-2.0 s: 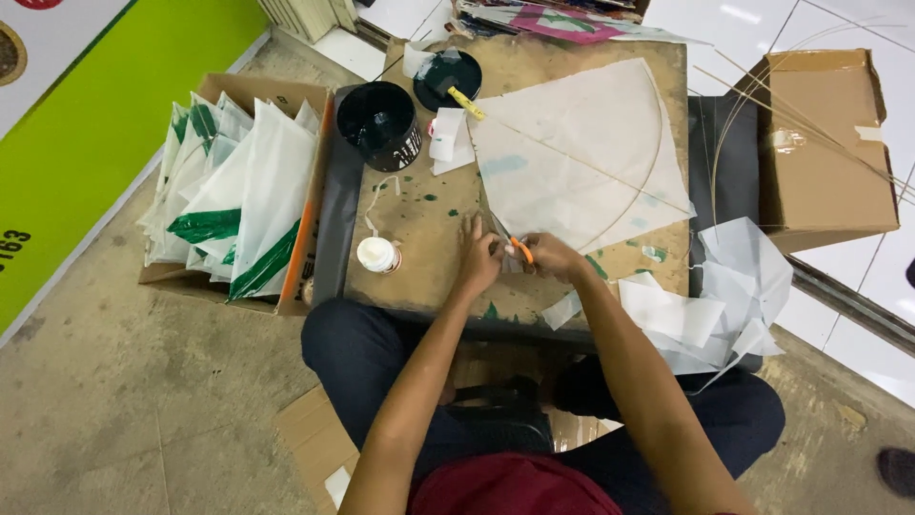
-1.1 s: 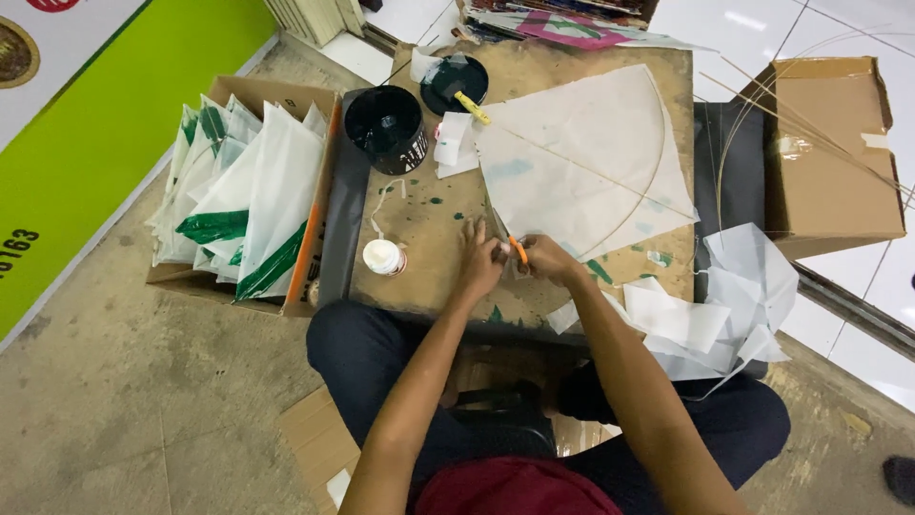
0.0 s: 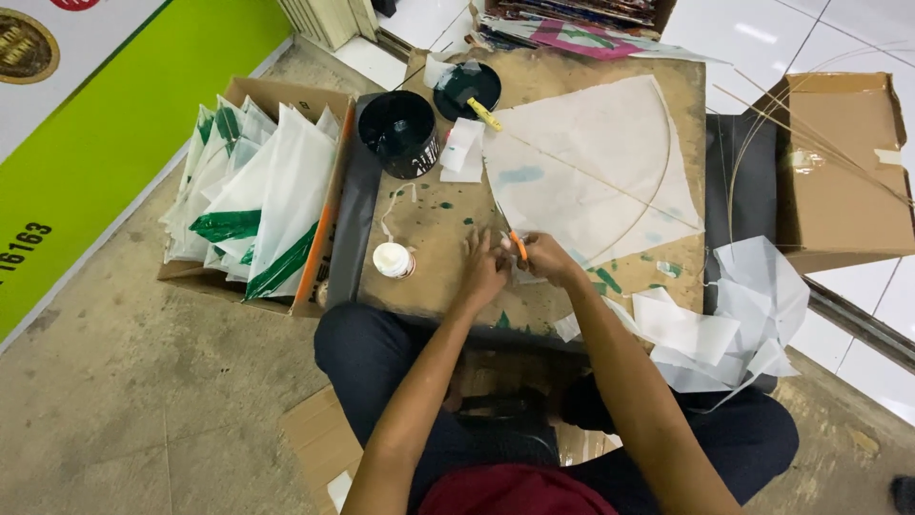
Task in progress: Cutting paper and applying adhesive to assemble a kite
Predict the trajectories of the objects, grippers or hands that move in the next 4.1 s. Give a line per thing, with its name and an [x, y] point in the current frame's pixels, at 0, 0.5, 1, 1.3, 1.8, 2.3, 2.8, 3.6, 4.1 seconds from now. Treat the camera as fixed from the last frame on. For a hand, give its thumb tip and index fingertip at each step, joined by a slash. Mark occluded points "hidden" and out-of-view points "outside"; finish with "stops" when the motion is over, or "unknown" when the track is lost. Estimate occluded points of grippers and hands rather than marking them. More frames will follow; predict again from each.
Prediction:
orange-handled scissors: [518, 245] [549, 248] [562, 253] [556, 270] [535, 267] [538, 270] [537, 271] [546, 278] [539, 275]
left hand: [512, 260]/[508, 256] [487, 239]/[479, 223] [499, 244]/[489, 246] [513, 252]/[504, 240] [495, 245]/[490, 231] stops
right hand: [499, 240]/[512, 251] [540, 240]/[541, 254] [544, 249]/[548, 255] [543, 269]/[548, 277] [516, 265]/[530, 277] [524, 264]/[530, 281] [517, 270]/[532, 283] [534, 277]/[539, 287] [528, 276]/[534, 286]

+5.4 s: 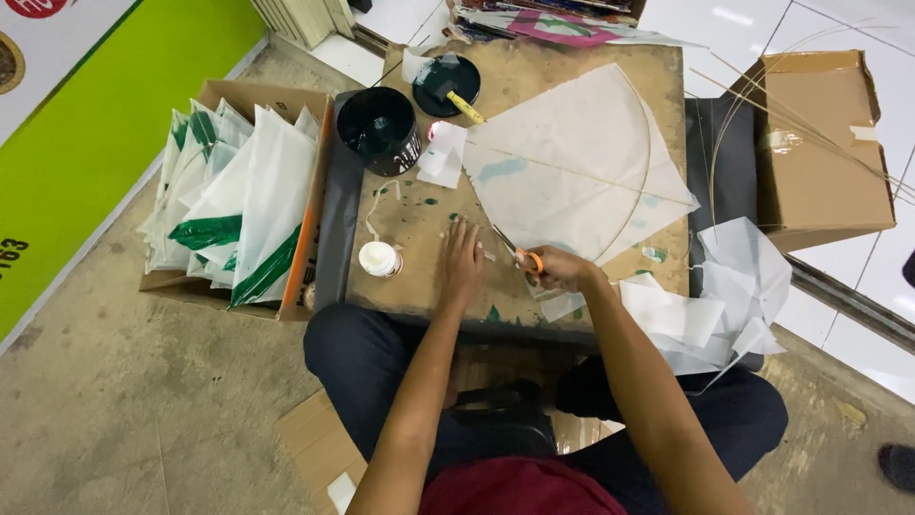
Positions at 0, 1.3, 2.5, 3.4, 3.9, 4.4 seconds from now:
orange-handled scissors: [523, 256] [529, 261] [527, 257] [536, 253] [573, 249] [660, 254]
left hand: [479, 243]/[477, 225] [480, 245]/[476, 227] [480, 244]/[476, 225] [481, 244]/[477, 225] [511, 238]/[515, 227] [645, 267]/[631, 234]
right hand: [511, 257]/[519, 269] [513, 261]/[532, 276] [510, 251]/[529, 269] [522, 257]/[527, 265] [554, 264]/[574, 238] [648, 269]/[674, 245]

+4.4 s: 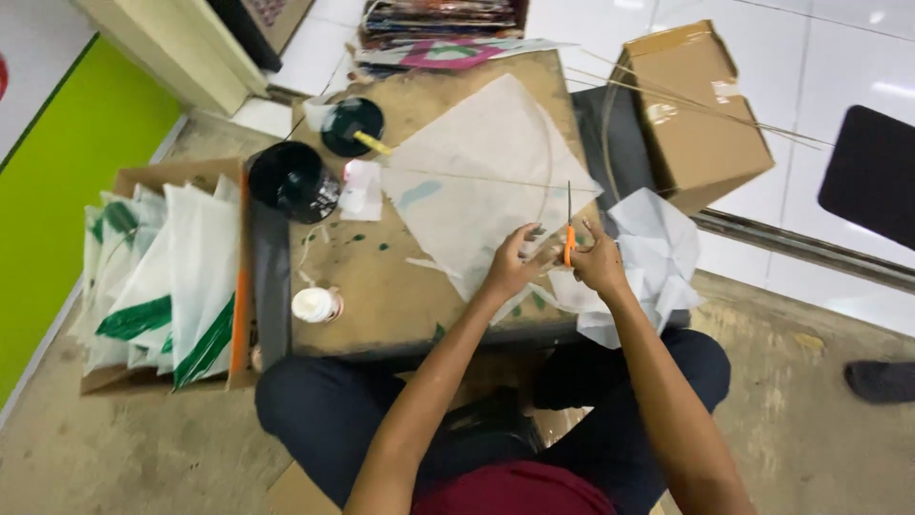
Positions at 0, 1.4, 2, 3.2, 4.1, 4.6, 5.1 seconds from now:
orange-handled scissors: [569, 236] [620, 248] [619, 237] [629, 242] stops
white paper kite with bamboo frame: [490, 180] [490, 180] [496, 175] [481, 204] [480, 221] [480, 221] [476, 215]
left hand: [556, 252]/[540, 224] [558, 233]/[553, 219] [517, 262]/[508, 233] [489, 272]/[479, 239] [485, 286]/[468, 252] [488, 284]/[464, 250] [491, 272]/[465, 242]
right hand: [565, 252]/[585, 224] [635, 262]/[657, 234] [615, 262]/[617, 238] [502, 284]/[500, 256] [556, 298]/[534, 257] [662, 177]/[700, 132] [555, 157]/[590, 118]

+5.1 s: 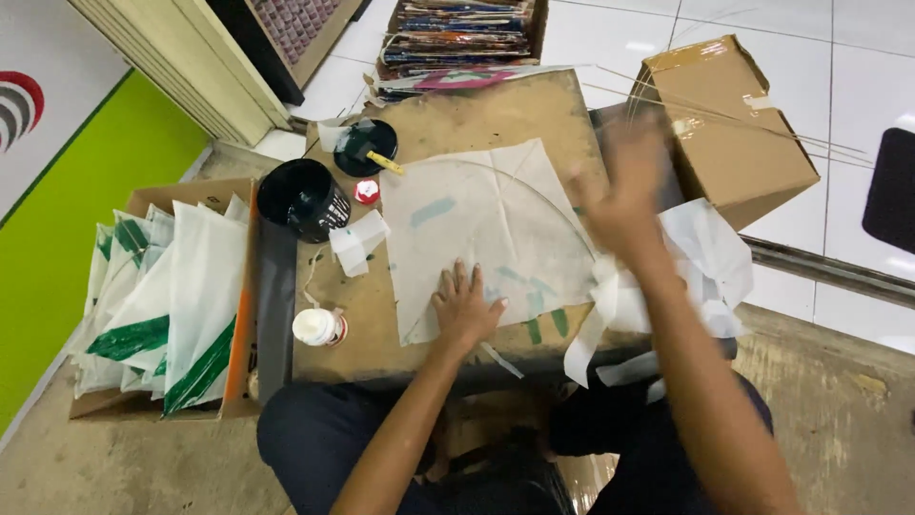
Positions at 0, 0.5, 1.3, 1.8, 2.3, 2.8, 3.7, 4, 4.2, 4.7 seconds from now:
white paper kite with bamboo frame: [489, 239] [487, 240] [509, 235] stops
small white glue jar: [319, 328] [319, 328] [319, 328] [319, 328] [319, 328] [321, 326] [410, 292] stops
left hand: [504, 301]/[476, 268] [474, 298]/[470, 272] [444, 317]/[437, 291] [401, 309]/[395, 285] [276, 339]/[274, 314] [325, 351]/[300, 309] [407, 315]/[389, 278] [411, 312]/[397, 274] stops
right hand: [575, 168]/[614, 124] [486, 293]/[490, 255] [513, 290]/[505, 245] [476, 277]/[466, 248] [327, 315]/[301, 297] [340, 334]/[323, 327] [411, 311]/[403, 292] [423, 329]/[415, 302] [422, 316]/[414, 288] [424, 323]/[411, 292]

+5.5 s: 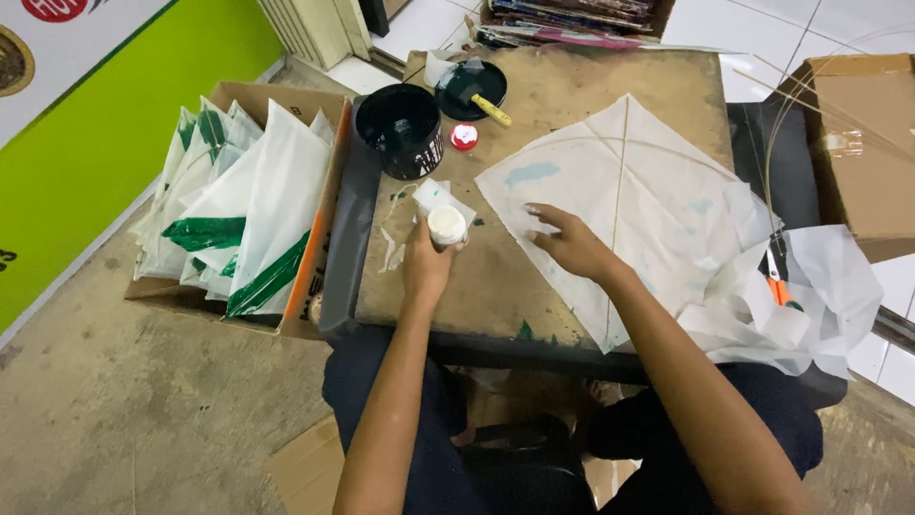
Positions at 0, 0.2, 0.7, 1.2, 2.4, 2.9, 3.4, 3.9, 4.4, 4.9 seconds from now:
white paper kite with bamboo frame: [619, 210] [618, 210] [643, 212] [632, 213] stops
left hand: [460, 244]/[420, 213] [469, 227]/[410, 190] [500, 238]/[511, 215] [489, 241]/[484, 198] [486, 225]/[483, 193] [481, 234]/[486, 202] [493, 240]/[491, 202] [504, 257]/[484, 204] [489, 234]/[487, 204] [463, 218]/[469, 186]
right hand: [529, 234]/[523, 206] [545, 242]/[548, 209] [586, 258]/[585, 217] [501, 246]/[501, 204] [510, 250]/[513, 201] [538, 226]/[543, 191] [502, 254]/[499, 217] [499, 261]/[496, 223] [528, 253]/[532, 214] [543, 237]/[545, 203]

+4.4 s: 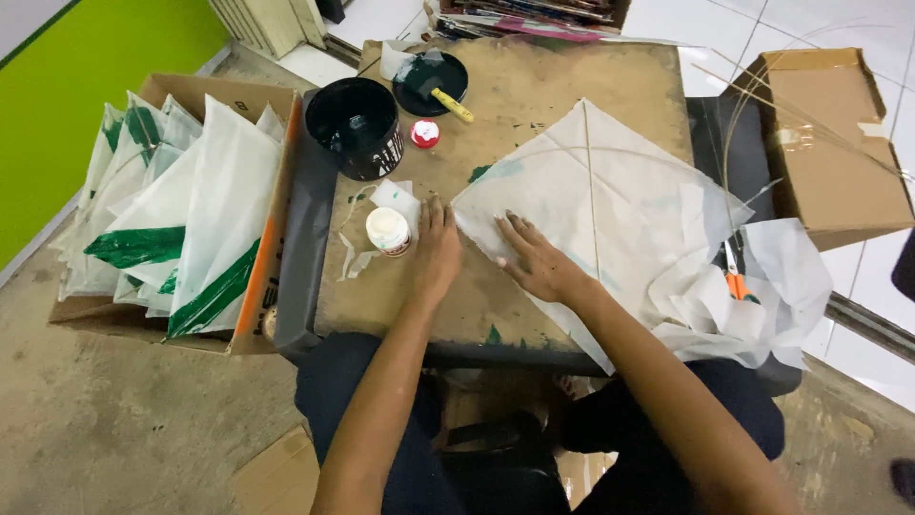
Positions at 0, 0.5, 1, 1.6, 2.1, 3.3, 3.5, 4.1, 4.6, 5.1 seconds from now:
left hand: [450, 238]/[447, 207] [420, 226]/[425, 192] [374, 247]/[358, 204] [389, 253]/[385, 204] [392, 256]/[386, 205] [413, 225]/[415, 200] [450, 237]/[461, 212] [456, 242]/[456, 214] [454, 231]/[458, 211] [450, 219]/[459, 190]
right hand: [490, 259]/[493, 217] [504, 242]/[506, 205] [407, 252]/[387, 221] [406, 259]/[405, 230] [408, 261]/[401, 227] [482, 234]/[463, 204] [489, 273]/[477, 234] [490, 291]/[490, 249] [521, 295]/[512, 257] [513, 275]/[513, 230]

